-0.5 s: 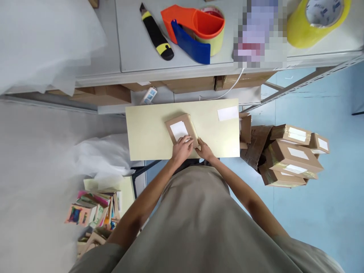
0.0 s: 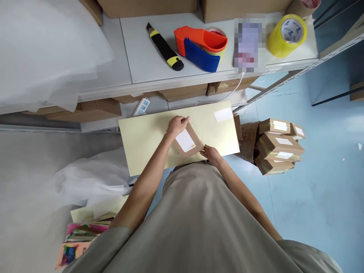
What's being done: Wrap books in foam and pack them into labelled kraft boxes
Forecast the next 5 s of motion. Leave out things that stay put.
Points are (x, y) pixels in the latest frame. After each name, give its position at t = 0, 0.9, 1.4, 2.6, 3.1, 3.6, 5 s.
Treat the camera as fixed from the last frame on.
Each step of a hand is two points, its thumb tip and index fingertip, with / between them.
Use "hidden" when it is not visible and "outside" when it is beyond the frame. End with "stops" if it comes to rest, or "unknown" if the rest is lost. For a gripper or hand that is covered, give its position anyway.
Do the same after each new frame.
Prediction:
small taped kraft box: (187, 140) (197, 138) (198, 131) (195, 132) stops
left hand: (187, 117)/(186, 121) (187, 140)/(182, 148) (189, 143)/(184, 143) (218, 123)/(218, 117) (219, 120)/(214, 115) (219, 115)/(218, 118) (221, 114)/(221, 117)
right hand: (203, 143)/(202, 146) (210, 138)/(215, 145) unknown

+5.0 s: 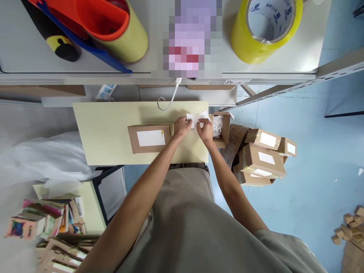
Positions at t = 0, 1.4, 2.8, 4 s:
white adhesive label with yellow corner: (192, 120) (174, 116) (130, 120) (161, 155)
white spare label: (204, 117) (201, 117) (202, 117) (191, 122)
left hand: (191, 120)/(191, 124) (169, 114)/(168, 113) (122, 115)/(121, 119) (144, 174)/(146, 172)
right hand: (198, 123)/(196, 121) (187, 110)/(187, 120) (186, 109)/(186, 118) (174, 154)/(182, 154)

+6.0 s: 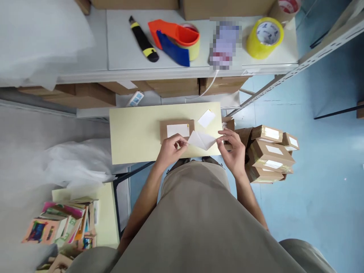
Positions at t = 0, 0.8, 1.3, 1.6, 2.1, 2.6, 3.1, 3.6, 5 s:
white adhesive label with yellow corner: (205, 140) (283, 140) (281, 145) (280, 146) (268, 137) (246, 131) (208, 130) (172, 135) (179, 132)
white label backing paper: (195, 140) (245, 126) (251, 128) (252, 129) (252, 129) hidden hidden hidden hidden
left hand: (187, 144)/(186, 146) (236, 127)/(236, 128) (245, 128)/(243, 129) (244, 126)/(244, 124) (262, 131)/(252, 134) (240, 134)/(233, 136) (198, 134)/(196, 137) (157, 139)/(160, 141) (168, 133)/(170, 134)
right hand: (218, 140)/(217, 143) (294, 143)/(286, 145) (290, 149)/(283, 151) (288, 150)/(281, 152) (270, 142)/(267, 144) (241, 142)/(238, 142) (227, 134)/(225, 136) (185, 138)/(189, 141) (190, 134)/(191, 136)

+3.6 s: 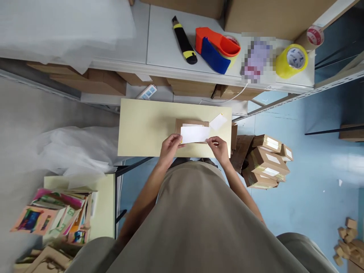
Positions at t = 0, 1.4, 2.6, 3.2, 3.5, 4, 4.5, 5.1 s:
left hand: (182, 136)/(182, 138) (182, 131)/(183, 132) (182, 131)/(183, 132) (182, 133)/(183, 134) (182, 134)/(182, 134) (182, 135)/(180, 135) (179, 135)/(176, 135) (169, 134)/(173, 138)
right hand: (207, 138)/(208, 142) (203, 135)/(203, 137) (187, 129)/(189, 134) (183, 129)/(188, 133) (182, 124)/(187, 131) (185, 130)/(188, 137) (200, 137)/(203, 141) (204, 141)/(202, 141)

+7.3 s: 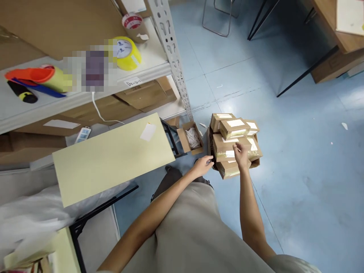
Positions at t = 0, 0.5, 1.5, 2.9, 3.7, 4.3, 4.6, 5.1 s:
left hand: (214, 163)/(215, 158) (174, 167)/(177, 165) outside outside outside outside outside outside
right hand: (234, 144)/(234, 142) (191, 149)/(193, 148) outside outside outside outside outside outside

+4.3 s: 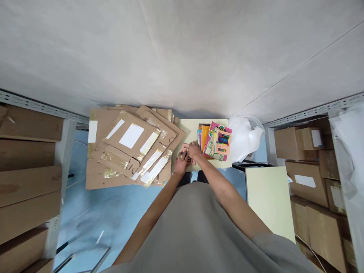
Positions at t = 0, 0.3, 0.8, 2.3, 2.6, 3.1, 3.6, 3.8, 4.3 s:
small pink book with tree picture: (187, 155) (190, 156) (219, 152) (334, 243) outside outside outside outside outside
left hand: (188, 163)/(190, 153) (188, 166)/(188, 152) (209, 150)/(201, 141) (314, 226)/(301, 217) (343, 245)/(326, 231) (348, 272)/(341, 259) (347, 258)/(330, 244) (343, 253)/(328, 240) (333, 256)/(332, 248)
right hand: (189, 151)/(189, 146) (183, 149)/(185, 146) (218, 143)/(217, 144) (315, 241)/(307, 230) (336, 252)/(329, 241) (344, 263)/(326, 251) outside/(335, 253) (345, 263)/(333, 249) (339, 252)/(324, 238)

